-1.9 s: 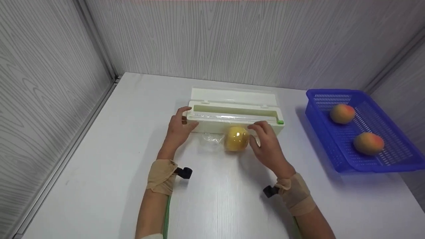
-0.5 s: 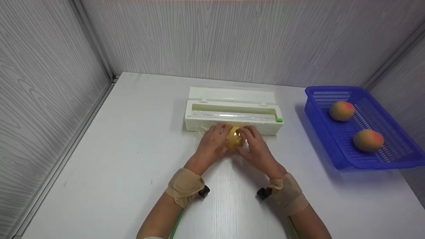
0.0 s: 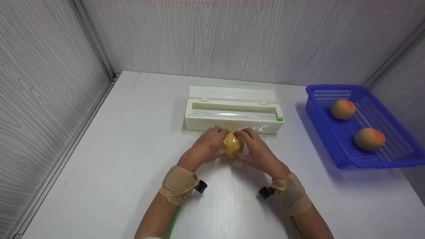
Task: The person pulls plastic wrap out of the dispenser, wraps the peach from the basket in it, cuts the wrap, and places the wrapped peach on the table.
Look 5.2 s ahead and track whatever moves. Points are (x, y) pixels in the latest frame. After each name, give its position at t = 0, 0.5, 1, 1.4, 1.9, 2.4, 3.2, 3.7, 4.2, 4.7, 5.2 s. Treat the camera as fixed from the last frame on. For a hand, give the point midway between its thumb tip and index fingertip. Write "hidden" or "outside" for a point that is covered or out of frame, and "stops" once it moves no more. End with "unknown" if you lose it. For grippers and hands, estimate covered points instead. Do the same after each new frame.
peach in plastic wrap: (232, 143) (230, 153) (231, 154) (233, 152) (241, 151) (243, 151) (240, 140) (236, 135) (236, 132) (242, 139) (244, 141)
left hand: (227, 140) (224, 149) (226, 147) (228, 142) (234, 150) (239, 143) (240, 130) (234, 129) (236, 127) (246, 139) (251, 141)
right hand: (231, 141) (228, 152) (230, 153) (232, 152) (238, 150) (242, 141) (241, 129) (241, 128) (250, 126) (253, 130) (253, 133)

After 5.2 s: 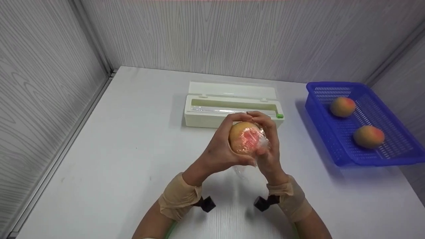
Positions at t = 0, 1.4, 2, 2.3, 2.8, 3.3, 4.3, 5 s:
peach in plastic wrap: (245, 138) (248, 146) (247, 146) (248, 145) (231, 124) (235, 129) (235, 129) (243, 140)
left hand: (253, 138) (255, 135) (256, 133) (259, 136) (234, 113) (239, 119) (241, 121) (251, 143)
right hand: (254, 130) (250, 127) (248, 132) (248, 133) (249, 119) (231, 153) (240, 149) (249, 149)

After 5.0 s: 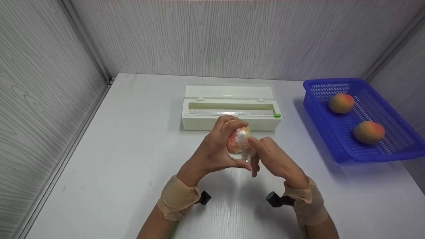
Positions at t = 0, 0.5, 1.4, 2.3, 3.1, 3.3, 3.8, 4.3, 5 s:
peach in plastic wrap: (239, 141) (238, 138) (234, 142) (238, 135) (243, 141) (244, 142) (241, 139) (257, 136) (302, 122)
left hand: (247, 145) (244, 142) (240, 123) (242, 122) (246, 126) (246, 127) (236, 119) (241, 126) (241, 132)
right hand: (245, 150) (240, 153) (229, 132) (242, 122) (245, 129) (245, 128) (240, 133) (255, 133) (301, 116)

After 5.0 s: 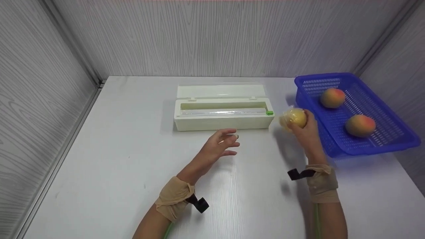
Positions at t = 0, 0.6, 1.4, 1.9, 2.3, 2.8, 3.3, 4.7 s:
left hand: (234, 131) (225, 128) (199, 121) (196, 118) (195, 117) (180, 109) (185, 101) (185, 97)
right hand: (293, 113) (296, 116) (292, 116) (288, 113) (282, 111) (256, 110) (249, 109) (248, 107)

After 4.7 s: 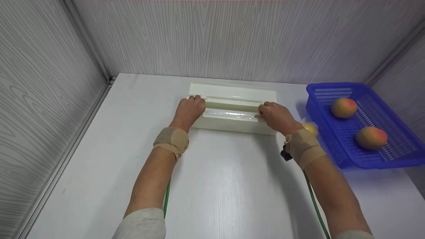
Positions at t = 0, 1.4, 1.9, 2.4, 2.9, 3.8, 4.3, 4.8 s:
left hand: (195, 99) (201, 103) (203, 104) (204, 103) (210, 104) (207, 94) (206, 103) (205, 97)
right hand: (258, 112) (259, 113) (258, 112) (259, 112) (258, 112) (251, 112) (254, 111) (248, 111)

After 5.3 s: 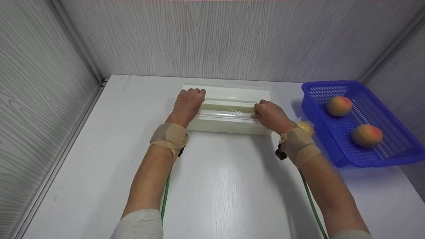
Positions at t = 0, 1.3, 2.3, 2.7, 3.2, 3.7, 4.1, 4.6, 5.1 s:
clear plastic wrap from the roll: (228, 111) (213, 106) (217, 103) (216, 109) (217, 110) (225, 111) (228, 107) (227, 99) (229, 87)
left hand: (199, 93) (201, 94) (197, 92) (198, 95) (199, 107) (196, 104) (194, 101) (191, 90) (191, 80)
right hand: (252, 113) (218, 108) (233, 102) (232, 106) (234, 108) (250, 111) (257, 107) (259, 95) (261, 86)

